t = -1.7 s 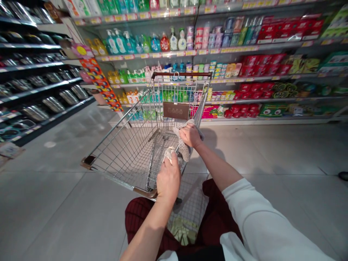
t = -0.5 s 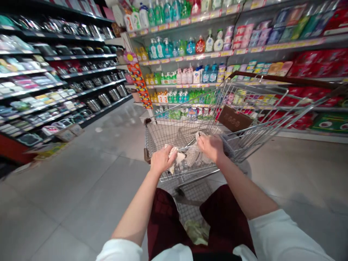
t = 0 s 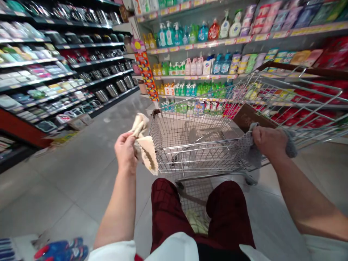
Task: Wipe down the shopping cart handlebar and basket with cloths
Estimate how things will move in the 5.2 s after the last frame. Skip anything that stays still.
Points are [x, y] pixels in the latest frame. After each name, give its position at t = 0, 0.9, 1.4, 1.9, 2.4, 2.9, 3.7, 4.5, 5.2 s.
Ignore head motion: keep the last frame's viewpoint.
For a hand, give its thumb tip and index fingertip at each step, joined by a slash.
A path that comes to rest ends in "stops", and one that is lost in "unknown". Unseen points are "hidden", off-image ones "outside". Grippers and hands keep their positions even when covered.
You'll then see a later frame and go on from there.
metal wire shopping cart: [217, 138] [219, 138] [214, 133] [210, 135] [207, 137] [208, 134] [208, 137] [207, 136] [212, 137]
cream dotted cloth: [145, 146] [169, 155] [209, 152] [218, 156] [217, 156] [216, 155] [218, 155] stops
gray cloth: [250, 149] [250, 147] [247, 143] [246, 138] [273, 150] [237, 148] [237, 149] [299, 143] [298, 133]
left hand: [136, 137]/[134, 133] [162, 144]/[158, 145] [215, 147]/[204, 142] [224, 145]/[220, 141] [222, 148]/[215, 144] [221, 147]/[215, 143] [222, 146]/[216, 142] [222, 147]/[214, 143] [221, 147]/[213, 143]
right hand: [256, 131]/[258, 136] [252, 129]/[253, 135] [249, 126]/[249, 134] [229, 144]/[233, 140] [292, 141]/[293, 142] [232, 147]/[228, 137] [241, 146]/[238, 140] [326, 129]/[309, 121] [320, 135]/[309, 127]

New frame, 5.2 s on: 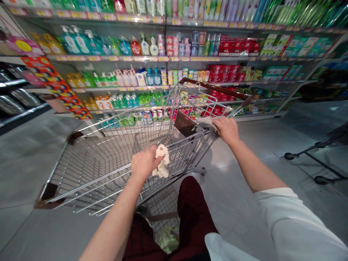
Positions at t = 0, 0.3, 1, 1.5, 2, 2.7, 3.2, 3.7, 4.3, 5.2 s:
metal wire shopping cart: [151, 149] [150, 149] [156, 149] [157, 149] [154, 152] [153, 150] [155, 152] [154, 151] [150, 147] [139, 148]
cream dotted cloth: [162, 162] [162, 162] [154, 165] [147, 171] [113, 186] [66, 195] [109, 184] [136, 169] [150, 160] [142, 164]
gray cloth: [207, 126] [196, 133] [179, 146] [177, 145] [175, 145] [176, 144] [175, 144] [175, 143] [170, 143] [182, 143]
left hand: [162, 155]/[155, 154] [163, 154]/[156, 153] [174, 152]/[168, 141] [146, 166]/[142, 158] [118, 172]/[110, 178] [50, 188]/[46, 189] [121, 166]/[117, 171] [134, 162]/[128, 167] [155, 150]/[149, 155] [144, 149]/[138, 156]
right hand: [215, 125]/[210, 121] [201, 127]/[198, 126] [179, 136]/[181, 140] [181, 137]/[184, 141] [180, 137]/[182, 141] [180, 137]/[183, 141] [178, 136]/[181, 141] [177, 137]/[180, 141] [171, 136]/[174, 141] [189, 140]/[189, 138]

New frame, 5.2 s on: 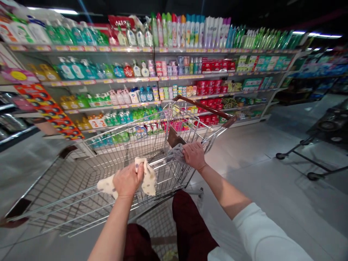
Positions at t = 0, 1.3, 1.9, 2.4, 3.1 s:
metal wire shopping cart: [136, 163] [129, 152] [125, 154] [125, 154] [127, 152]
cream dotted cloth: [139, 179] [145, 160] [143, 160] [141, 160] [146, 160]
gray cloth: [176, 154] [163, 153] [199, 119] [192, 130] [202, 123]
left hand: [140, 164]/[135, 172] [152, 146]/[148, 154] [151, 148]/[148, 155] [149, 149]/[146, 156] [154, 149]/[151, 154]
right hand: [182, 150]/[182, 149] [162, 153]/[156, 151] [206, 122]/[207, 119] [186, 137]/[186, 135] [200, 123]/[201, 124]

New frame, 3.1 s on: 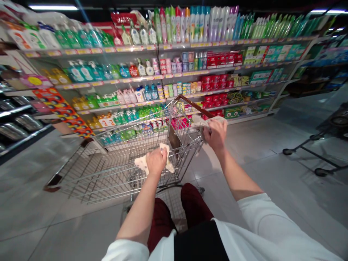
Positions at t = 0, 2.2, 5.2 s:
gray cloth: [209, 125] [188, 156] [200, 153]
right hand: [207, 125]/[208, 126] [183, 160]/[184, 156] [192, 147]/[188, 151]

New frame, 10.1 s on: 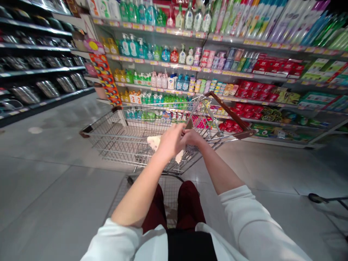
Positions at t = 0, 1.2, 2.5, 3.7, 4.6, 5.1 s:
cream dotted cloth: [163, 146] [156, 146] [146, 143] [173, 147] [161, 146] [173, 149]
gray cloth: hidden [184, 141] [191, 141] [190, 139] [188, 137] [187, 132]
left hand: [185, 137]/[182, 130] [177, 144]/[173, 140] [169, 140]/[170, 139] [179, 146]/[175, 142] [165, 147]/[163, 142] [179, 147]/[176, 142]

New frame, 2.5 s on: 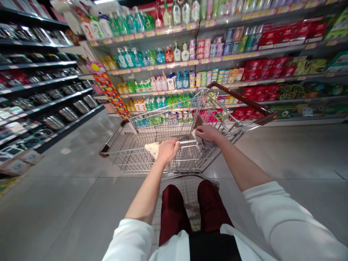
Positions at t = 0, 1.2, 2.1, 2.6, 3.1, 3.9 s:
cream dotted cloth: [156, 149] [184, 149] [172, 150] [183, 150] [184, 147] [184, 147]
gray cloth: [201, 139] [200, 138] [196, 137] [195, 131] [195, 161] [206, 168]
left hand: [177, 143]/[179, 141] [189, 147]/[184, 143] [175, 149]/[172, 146] [189, 148]/[185, 143] [190, 147]/[186, 143] [191, 146]/[185, 143]
right hand: [196, 132]/[197, 134] [196, 132]/[198, 135] [196, 131]/[198, 135] [196, 138]/[196, 134] [195, 167]/[190, 164] [206, 166]/[201, 161]

